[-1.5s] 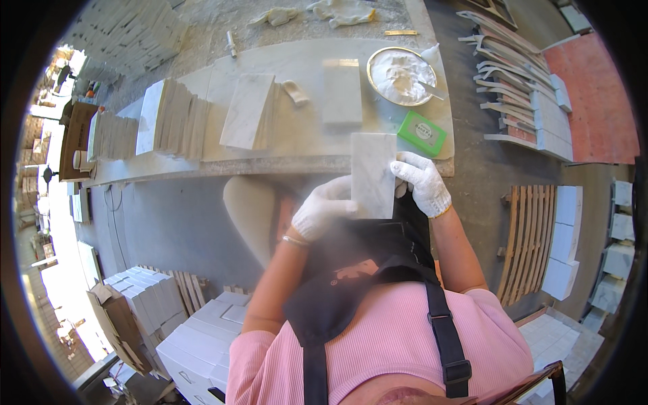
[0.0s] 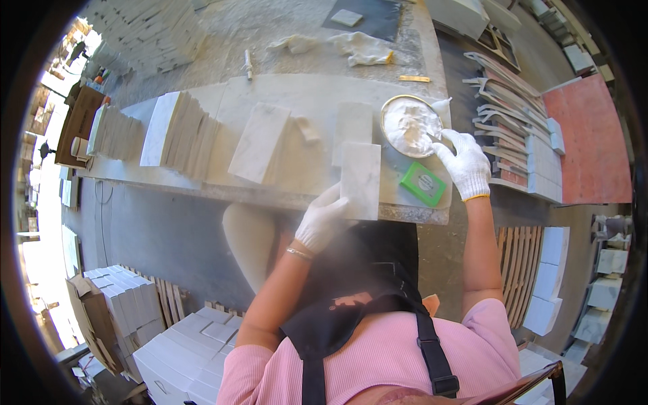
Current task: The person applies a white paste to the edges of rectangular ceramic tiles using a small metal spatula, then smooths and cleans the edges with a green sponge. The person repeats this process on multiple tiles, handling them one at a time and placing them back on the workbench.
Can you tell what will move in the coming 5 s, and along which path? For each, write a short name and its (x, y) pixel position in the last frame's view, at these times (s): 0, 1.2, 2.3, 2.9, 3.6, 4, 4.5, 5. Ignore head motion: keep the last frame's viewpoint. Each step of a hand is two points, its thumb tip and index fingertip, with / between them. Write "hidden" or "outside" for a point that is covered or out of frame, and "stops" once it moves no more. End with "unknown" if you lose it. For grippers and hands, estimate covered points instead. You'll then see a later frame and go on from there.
small metal spatula blade: (435, 142) (422, 145) (365, 161) (362, 162) (358, 169) (358, 163) (359, 170) (397, 144)
right hand: (439, 146)/(447, 134) (436, 152)/(433, 145) (382, 168)/(379, 159) (373, 177)/(371, 160) (369, 184)/(369, 171) (370, 180)/(368, 165) (372, 186)/(369, 173) (407, 158)/(410, 143)

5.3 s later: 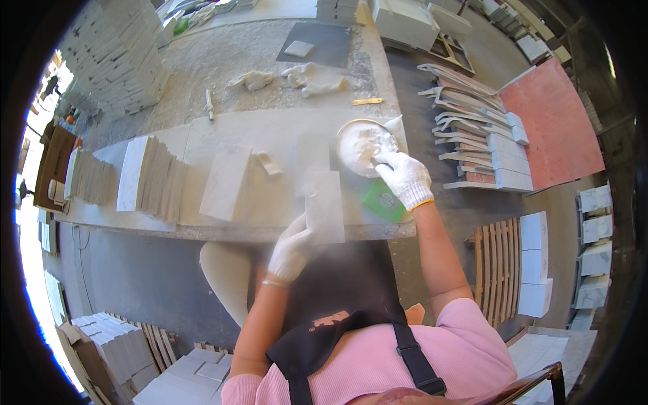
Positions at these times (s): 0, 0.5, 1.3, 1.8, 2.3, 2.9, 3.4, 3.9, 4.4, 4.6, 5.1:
white marble tile: (324, 207) (325, 207) (325, 207) (326, 207) (326, 207) (326, 207) (326, 206) (327, 207) (326, 207) (323, 207) (330, 195)
small white glue bottle: (393, 124) (393, 122) (338, 199) (333, 196) (332, 197) (332, 195) (332, 192) (333, 192) (417, 134) (413, 124) (397, 124)
left hand: (312, 228)/(320, 210) (313, 228)/(321, 211) (317, 228)/(325, 209) (314, 225)/(325, 210) (313, 226)/(325, 210) (313, 226)/(326, 211) (313, 227)/(326, 210) (313, 227)/(326, 210) (315, 226)/(322, 211) (314, 226)/(316, 211) (319, 213)/(319, 199)
right hand: (380, 166)/(381, 159) (391, 129)/(389, 121) (339, 208)/(336, 194) (338, 206)/(338, 191) (337, 204)/(337, 191) (336, 205)/(337, 189) (335, 202)/(336, 188) (336, 202)/(336, 188) (417, 138)/(417, 126) (414, 130)/(414, 122) (403, 133)/(408, 123)

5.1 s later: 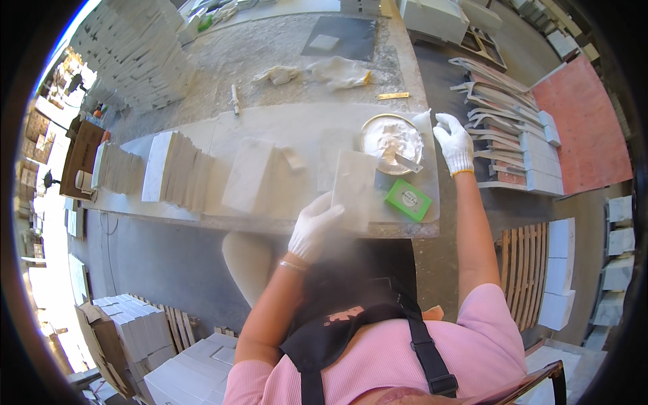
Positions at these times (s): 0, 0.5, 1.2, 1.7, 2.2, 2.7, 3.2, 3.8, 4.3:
white marble tile: (352, 190) (367, 166) (369, 153) (377, 149) (379, 127) (337, 184) (342, 189) (339, 199) (342, 198)
small metal spatula blade: (407, 163) (414, 156) (418, 138) (414, 126) (430, 162) (388, 214) (393, 185) (350, 187) (371, 161)
green rectangular box: (408, 199) (408, 199) (408, 199) (408, 199) (408, 199) (408, 199) (421, 181) (429, 185) (429, 185)
left hand: (340, 208)/(342, 194) (356, 178)/(354, 165) (362, 164)/(360, 155) (371, 158)/(370, 153) (364, 144)/(362, 132) (324, 193)/(326, 182) (335, 201)/(339, 192) (329, 206)/(336, 203) (330, 208)/(336, 203)
right hand: (431, 129)/(435, 118) (408, 160)/(410, 150) (422, 139)/(418, 132) (419, 132)/(419, 125) (438, 176)/(440, 160) (400, 216)/(398, 212) (410, 188)/(409, 186) (363, 196)/(366, 183) (382, 174)/(379, 150)

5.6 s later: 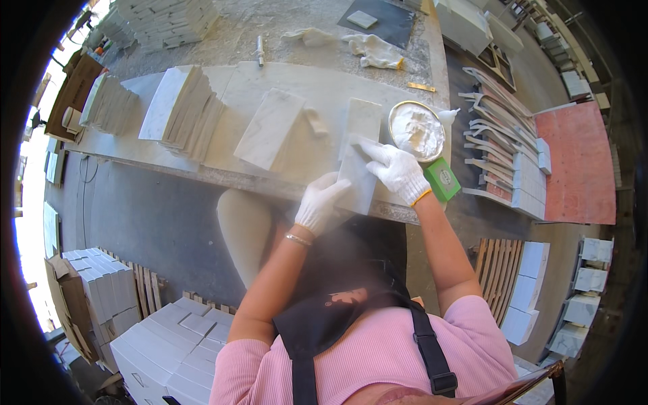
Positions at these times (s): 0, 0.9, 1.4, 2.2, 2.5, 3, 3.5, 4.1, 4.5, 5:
small metal spatula blade: (361, 151) (356, 144) (362, 153) (355, 147) (362, 153) (372, 162) (362, 153) (361, 146) (362, 151) (378, 154)
left hand: (346, 179)/(351, 177) (347, 180)/(349, 179) (347, 180)/(349, 179) (345, 178)/(348, 176) (348, 182)/(351, 179) (354, 182)/(357, 180) (359, 183)/(359, 178) (351, 177)/(354, 174) stops
right hand: (372, 166)/(359, 142) (376, 154)/(355, 139) (374, 168)/(360, 144) (375, 155)/(354, 141) (375, 165)/(360, 145) (378, 174)/(377, 157) (364, 163)/(360, 149) (378, 155)/(359, 140) (372, 161)/(358, 143) (382, 168)/(375, 147)

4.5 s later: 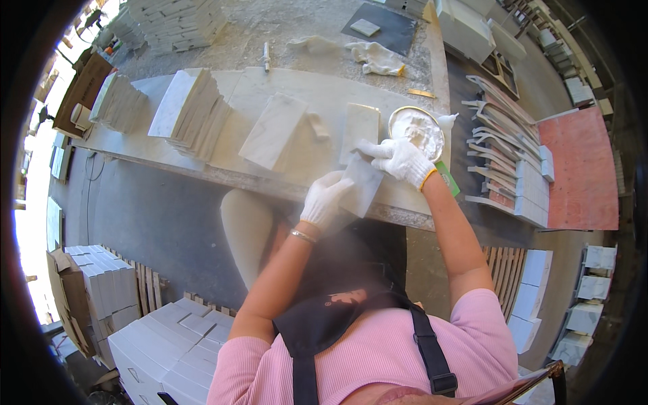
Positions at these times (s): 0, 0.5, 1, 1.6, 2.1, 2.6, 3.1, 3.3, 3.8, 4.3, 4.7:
white marble tile: (360, 181) (361, 179) (360, 181) (359, 182) (364, 180) (357, 183) (346, 181) (348, 181) (349, 188) stops
small metal spatula blade: (362, 155) (378, 158) (357, 155) (355, 158) (397, 174) (368, 206) (393, 171) (371, 159) (347, 154) stops
left hand: (351, 179)/(354, 178) (350, 179)/(354, 179) (350, 179)/(352, 178) (351, 180)/(353, 177) (348, 191)/(348, 186) (339, 192)/(339, 186) (328, 179)/(329, 174) (333, 182)/(335, 180) (341, 184)/(343, 183) (339, 185)/(342, 183) (335, 186)/(337, 183)
right hand: (372, 164)/(359, 147) (382, 172)/(375, 151) (368, 162)/(358, 144) (371, 166)/(358, 150) (395, 178)/(393, 176) (372, 214)/(369, 209) (393, 177)/(393, 172) (378, 170)/(376, 156) (355, 163)/(351, 146) (359, 166)/(349, 151) (361, 169)/(353, 150)

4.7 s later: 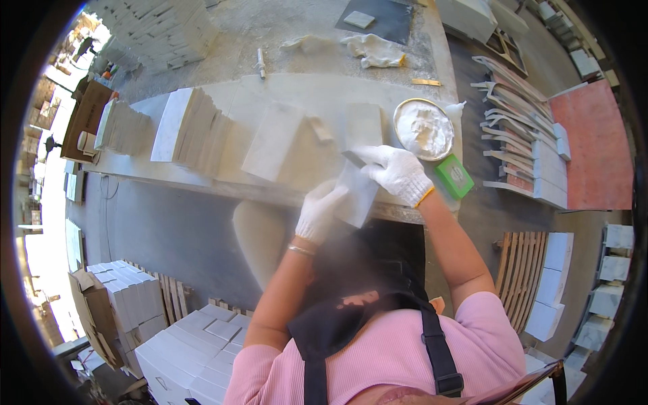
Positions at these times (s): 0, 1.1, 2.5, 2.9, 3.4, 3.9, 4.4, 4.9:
white marble tile: (356, 190) (350, 182) (351, 183) (343, 175) (345, 182) (347, 180) (338, 189) (334, 204)
small metal spatula blade: (354, 159) (381, 213) (369, 200) (417, 179) (435, 142) (438, 147) (442, 154) (442, 154)
left hand: (343, 190)/(347, 186) (333, 171)/(363, 168) (323, 168)/(346, 168) (307, 161)/(335, 157) (312, 165)/(343, 160) (316, 166)/(344, 161) (308, 179)/(331, 177) (308, 194)/(328, 192)
right hand: (369, 170)/(359, 151) (386, 218)/(382, 219) (380, 216)/(371, 198) (426, 194)/(424, 173) (441, 146)/(442, 138) (395, 190)/(403, 147) (348, 198)/(357, 148) (340, 134)/(344, 118)

